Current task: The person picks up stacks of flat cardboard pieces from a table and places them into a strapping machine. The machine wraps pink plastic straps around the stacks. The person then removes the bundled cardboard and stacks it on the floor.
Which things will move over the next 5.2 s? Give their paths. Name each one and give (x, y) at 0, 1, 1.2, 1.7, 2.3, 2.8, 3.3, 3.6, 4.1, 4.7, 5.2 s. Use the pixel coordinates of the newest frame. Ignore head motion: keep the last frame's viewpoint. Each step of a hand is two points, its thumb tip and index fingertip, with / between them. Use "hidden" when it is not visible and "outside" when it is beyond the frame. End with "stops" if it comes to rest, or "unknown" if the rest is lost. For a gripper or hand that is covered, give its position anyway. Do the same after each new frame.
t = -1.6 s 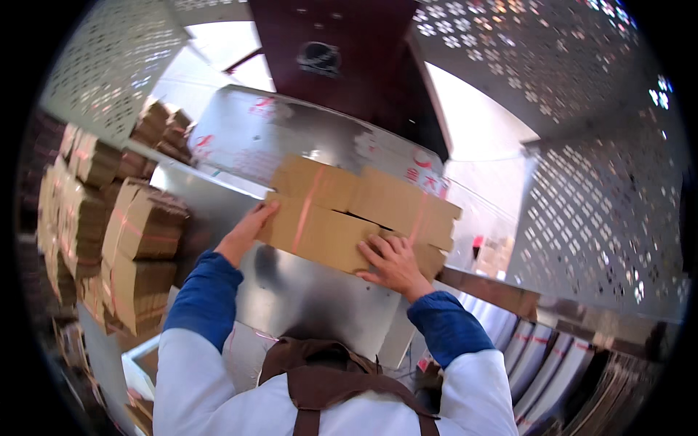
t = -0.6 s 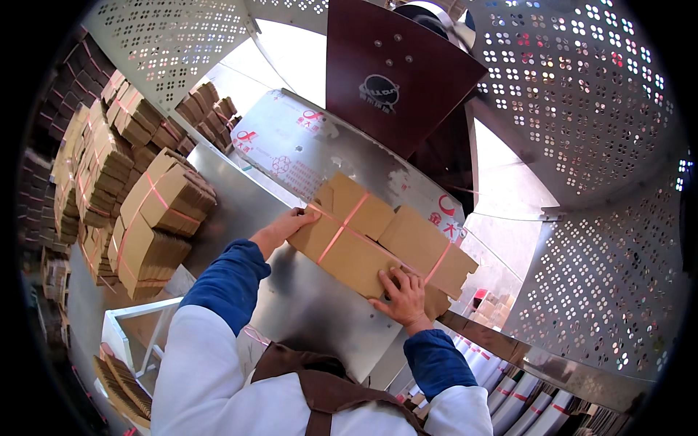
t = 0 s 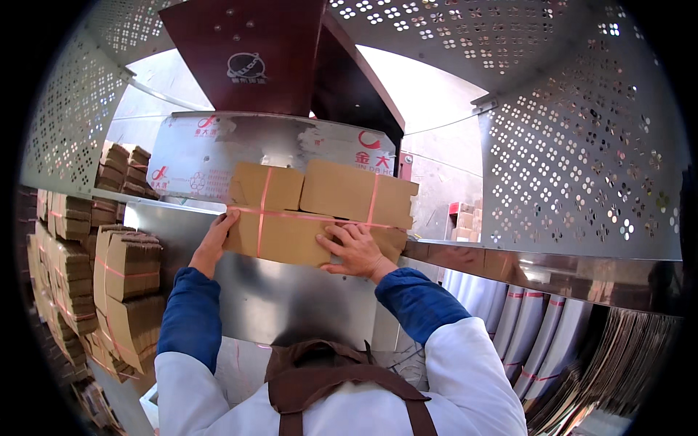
strapped bundle of flat brown cardboard: (318, 216) (319, 214) (317, 222) (308, 228) (350, 281) (356, 264) (367, 263) stops
strapped bundle of flat brown cardboard: (128, 294) (128, 294) (128, 294) (128, 294) (128, 294) (128, 294) (138, 289) (141, 289) (238, 258) (265, 255) (265, 258)
left hand: (235, 211)/(238, 212) (316, 146)/(311, 158) (324, 166)/(321, 185) (309, 171)/(310, 188) (283, 253)/(292, 253) (318, 254)/(308, 236) (107, 308)/(98, 295) (117, 301)/(120, 286) (204, 273)/(203, 257) (256, 269)/(245, 237) (277, 267)/(268, 232)
right hand: (324, 268)/(320, 238) (317, 267)/(318, 235) (306, 277)/(316, 245) (295, 281)/(318, 266) (398, 304)/(393, 291) (405, 292)/(418, 280) (194, 343)/(199, 324) (154, 345)/(161, 322) (263, 314)/(281, 292) (338, 282)/(349, 261) (343, 265)/(360, 238)

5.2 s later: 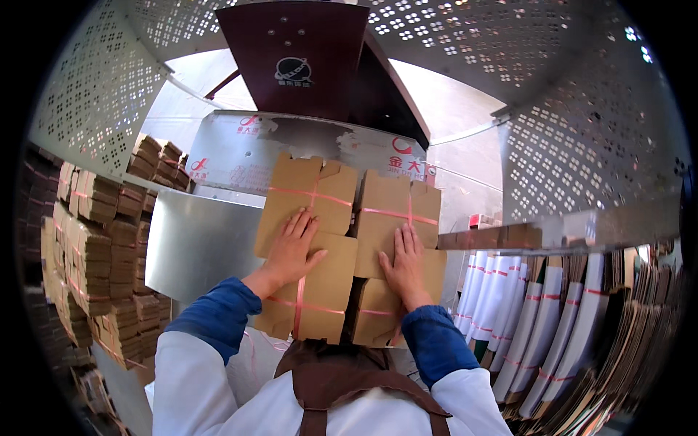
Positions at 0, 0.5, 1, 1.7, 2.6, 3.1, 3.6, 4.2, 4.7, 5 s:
strapped bundle of flat brown cardboard: (397, 257) (396, 254) (402, 255) (398, 259) (394, 254) (393, 256) (291, 226) (267, 250) (297, 244) (311, 246)
strapped bundle of flat brown cardboard: (308, 246) (309, 246) (314, 247) (312, 247) (311, 247) (307, 243) (294, 312) (355, 273) (387, 260) (393, 259)
left hand: (322, 252)/(316, 219) (325, 257)/(318, 225) (328, 256)/(322, 223) (325, 255)/(321, 223) (325, 252)/(320, 219) (285, 213)/(275, 205) (288, 382)/(295, 371) (237, 260)/(236, 253) (269, 256)/(262, 244) (287, 220)/(267, 197)
right hand: (383, 255)/(399, 230) (383, 260)/(399, 234) (387, 258)/(402, 233) (385, 258)/(400, 233) (384, 254)/(398, 231) (420, 274)/(442, 260) (325, 191)/(344, 160) (383, 297)/(398, 286) (418, 281)/(433, 269) (399, 252)/(411, 230)

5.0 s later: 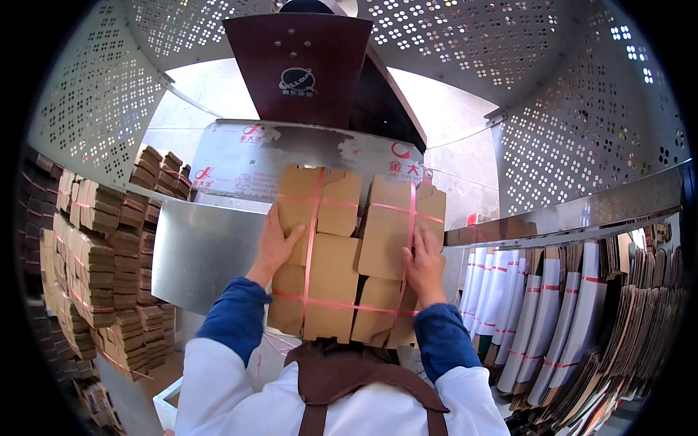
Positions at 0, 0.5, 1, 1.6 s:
left hand: (295, 225)/(274, 203) (325, 238)/(323, 214) (327, 244)/(326, 219) (329, 243)/(328, 218)

